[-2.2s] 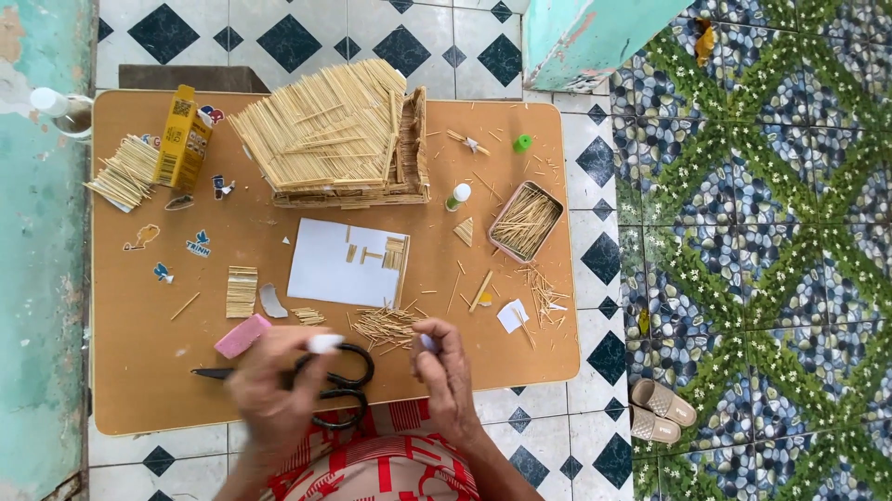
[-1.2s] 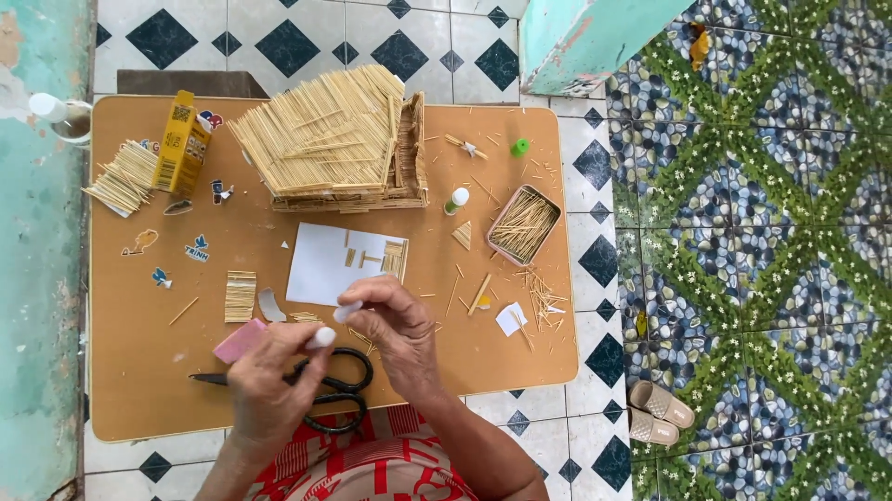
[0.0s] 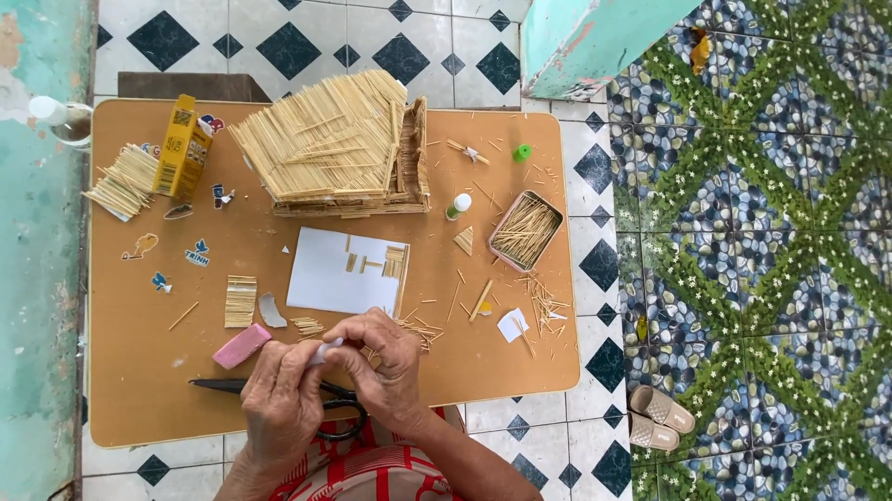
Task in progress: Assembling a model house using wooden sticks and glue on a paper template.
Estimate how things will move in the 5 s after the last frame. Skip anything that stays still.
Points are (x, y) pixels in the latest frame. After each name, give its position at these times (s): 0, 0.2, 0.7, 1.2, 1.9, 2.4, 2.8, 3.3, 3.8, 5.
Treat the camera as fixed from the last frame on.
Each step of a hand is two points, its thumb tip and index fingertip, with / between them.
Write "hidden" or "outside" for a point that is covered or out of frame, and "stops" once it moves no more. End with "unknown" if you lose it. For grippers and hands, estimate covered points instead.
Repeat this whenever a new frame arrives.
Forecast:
white squeeze glue bottle: (318, 355) (306, 353) (184, 251) (186, 218) stops
small translucent glue bottle cap: (333, 344) (320, 342) (162, 247) (165, 212) stops
left hand: (323, 357)/(318, 343) (320, 357)/(307, 340) (194, 245)/(175, 245) (202, 217)/(182, 218) (203, 219)/(181, 217) (201, 231)/(160, 217) (223, 317)/(213, 284) (338, 330)/(366, 304) (346, 331)/(372, 305) (369, 327)/(380, 308)
right hand: (324, 347)/(330, 339) (314, 351)/(320, 329) (379, 334)/(373, 324) (441, 324)/(436, 314) (438, 324)/(431, 317) (435, 325)/(427, 316) (435, 324)/(429, 315) (449, 325)/(443, 317) (401, 333)/(406, 317) (443, 217)/(469, 197)

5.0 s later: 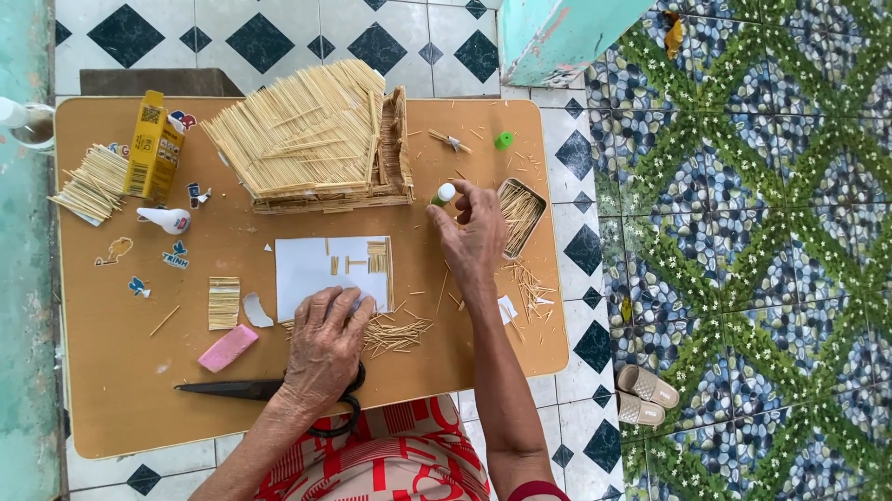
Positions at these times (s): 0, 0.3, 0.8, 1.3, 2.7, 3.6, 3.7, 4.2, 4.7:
green and white glue stick: (442, 196) (446, 205) (407, 333) (433, 304) (388, 277) stops
left hand: (360, 321)/(370, 301) (361, 318)/(368, 298) (409, 352)/(398, 329) (393, 341)/(385, 309) (399, 335)/(386, 295) stops
right hand: (430, 207)/(455, 186) (432, 209)/(448, 201) (400, 348)/(399, 326) (444, 316)/(439, 280) (382, 281)/(381, 266) (379, 285)/(372, 262) (379, 287)/(372, 265) (377, 288)/(368, 265) (373, 290)/(368, 266)

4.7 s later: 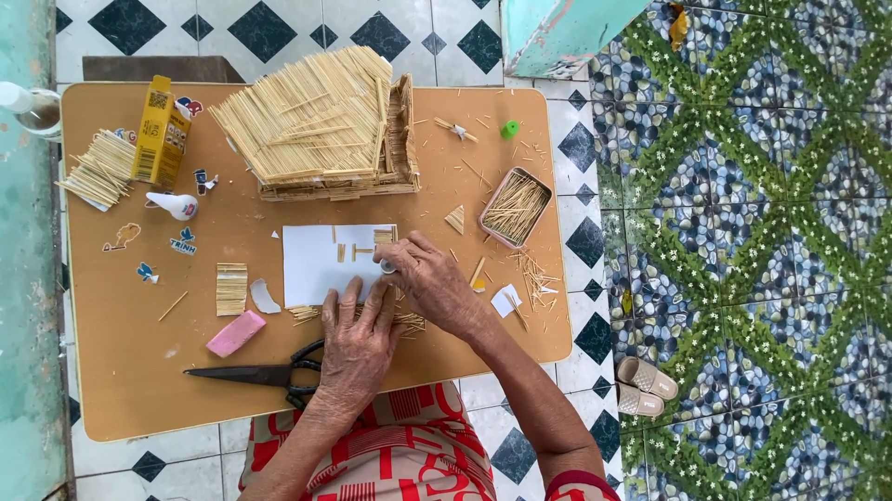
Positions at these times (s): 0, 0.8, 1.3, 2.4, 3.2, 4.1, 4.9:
green and white glue stick: (386, 264) (386, 261) (378, 261) (364, 274) (382, 267) stops
right hand: (378, 278)/(373, 254) (378, 274)/(373, 250) (373, 273)/(373, 254) (372, 277)/(363, 270) (374, 278)/(365, 255) (375, 275)/(372, 255) (379, 269)/(375, 252)

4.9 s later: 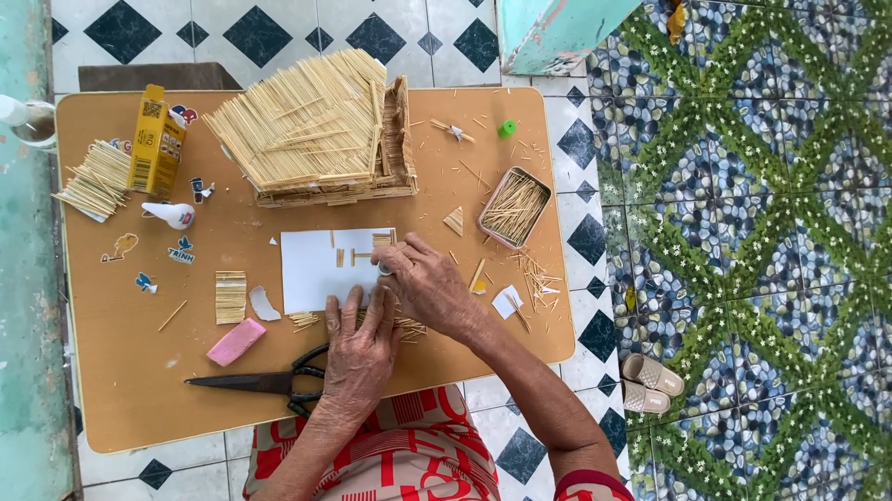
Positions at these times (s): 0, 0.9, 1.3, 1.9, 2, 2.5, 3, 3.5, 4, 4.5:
green and white glue stick: (383, 267) (364, 266) (381, 270) (373, 272) (371, 272) (383, 269) (383, 275) (388, 269) (468, 269) (475, 270)
right hand: (377, 275)/(372, 258) (358, 274)/(354, 261) (377, 281)/(374, 264) (365, 280)/(365, 267) (360, 284)/(362, 266) (380, 274)/(376, 261) (378, 283)/(377, 272) (373, 281)/(375, 259) (483, 272)/(475, 258) (481, 281)/(467, 257)

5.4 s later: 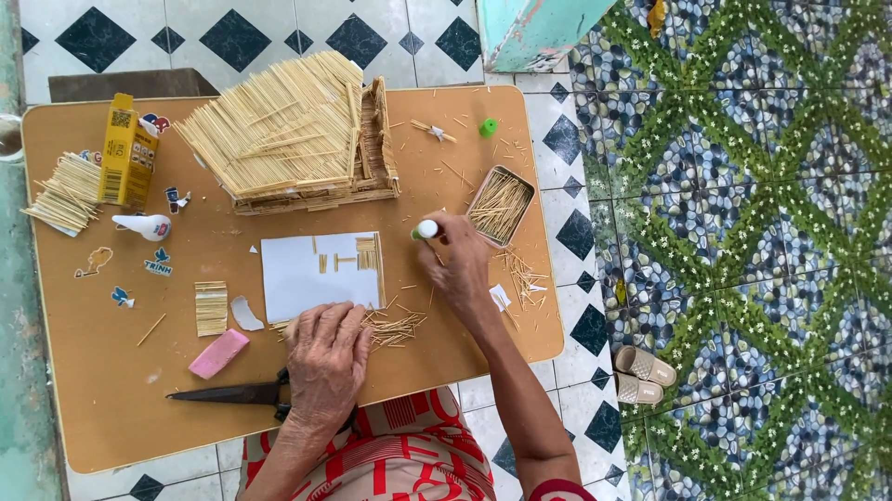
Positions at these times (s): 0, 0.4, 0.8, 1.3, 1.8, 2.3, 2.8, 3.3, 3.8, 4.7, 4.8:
green and white glue stick: (424, 231) (418, 227) (392, 244) (362, 257) (367, 257) (363, 260) (378, 253) (381, 248) (376, 244) (366, 255) (377, 248)
left hand: (370, 325)/(362, 306) (345, 332)/(340, 318) (347, 335)/(344, 315) (351, 330)/(351, 310) (354, 325)/(358, 310) (362, 324)/(363, 309) (499, 469)/(495, 458) unknown
right hand: (421, 239)/(425, 225) (414, 235)/(418, 217) (382, 250)/(386, 236) (357, 261)/(359, 248) (362, 262)/(364, 247) (359, 263)/(362, 248) (362, 264)/(367, 243) (369, 253)/(373, 237) (365, 252)/(367, 235) (359, 259)/(360, 246) (370, 253)/(370, 236)

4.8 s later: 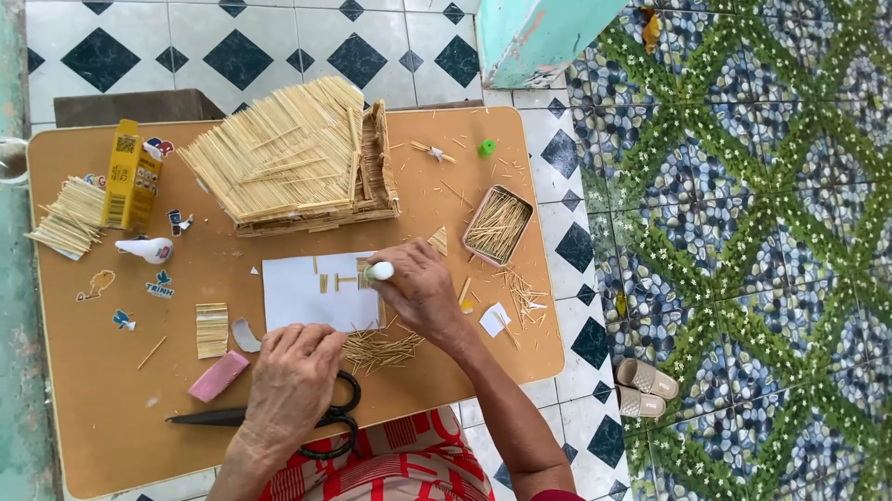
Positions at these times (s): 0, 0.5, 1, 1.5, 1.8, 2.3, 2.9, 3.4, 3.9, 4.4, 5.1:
green and white glue stick: (378, 271) (373, 276) (367, 278) (437, 264) stops
left hand: (342, 352)/(342, 334) (355, 330)/(359, 316) (352, 324)/(356, 316) (351, 335)/(363, 323) (348, 347)/(361, 331) (364, 355)/(363, 345) (354, 346)/(361, 352) (373, 353)/(369, 347) (354, 355)/(355, 354) (373, 368)/(369, 367) (379, 363)/(375, 358)
right hand: (370, 277)/(370, 260) (365, 280)/(369, 262) (361, 282)/(363, 265) (427, 269)/(434, 250) (427, 269)/(433, 251) (433, 278)/(446, 247) (386, 358)/(388, 342) (375, 364)/(382, 334) (400, 343)/(391, 324) (385, 349)/(384, 330) (419, 331)/(404, 310)

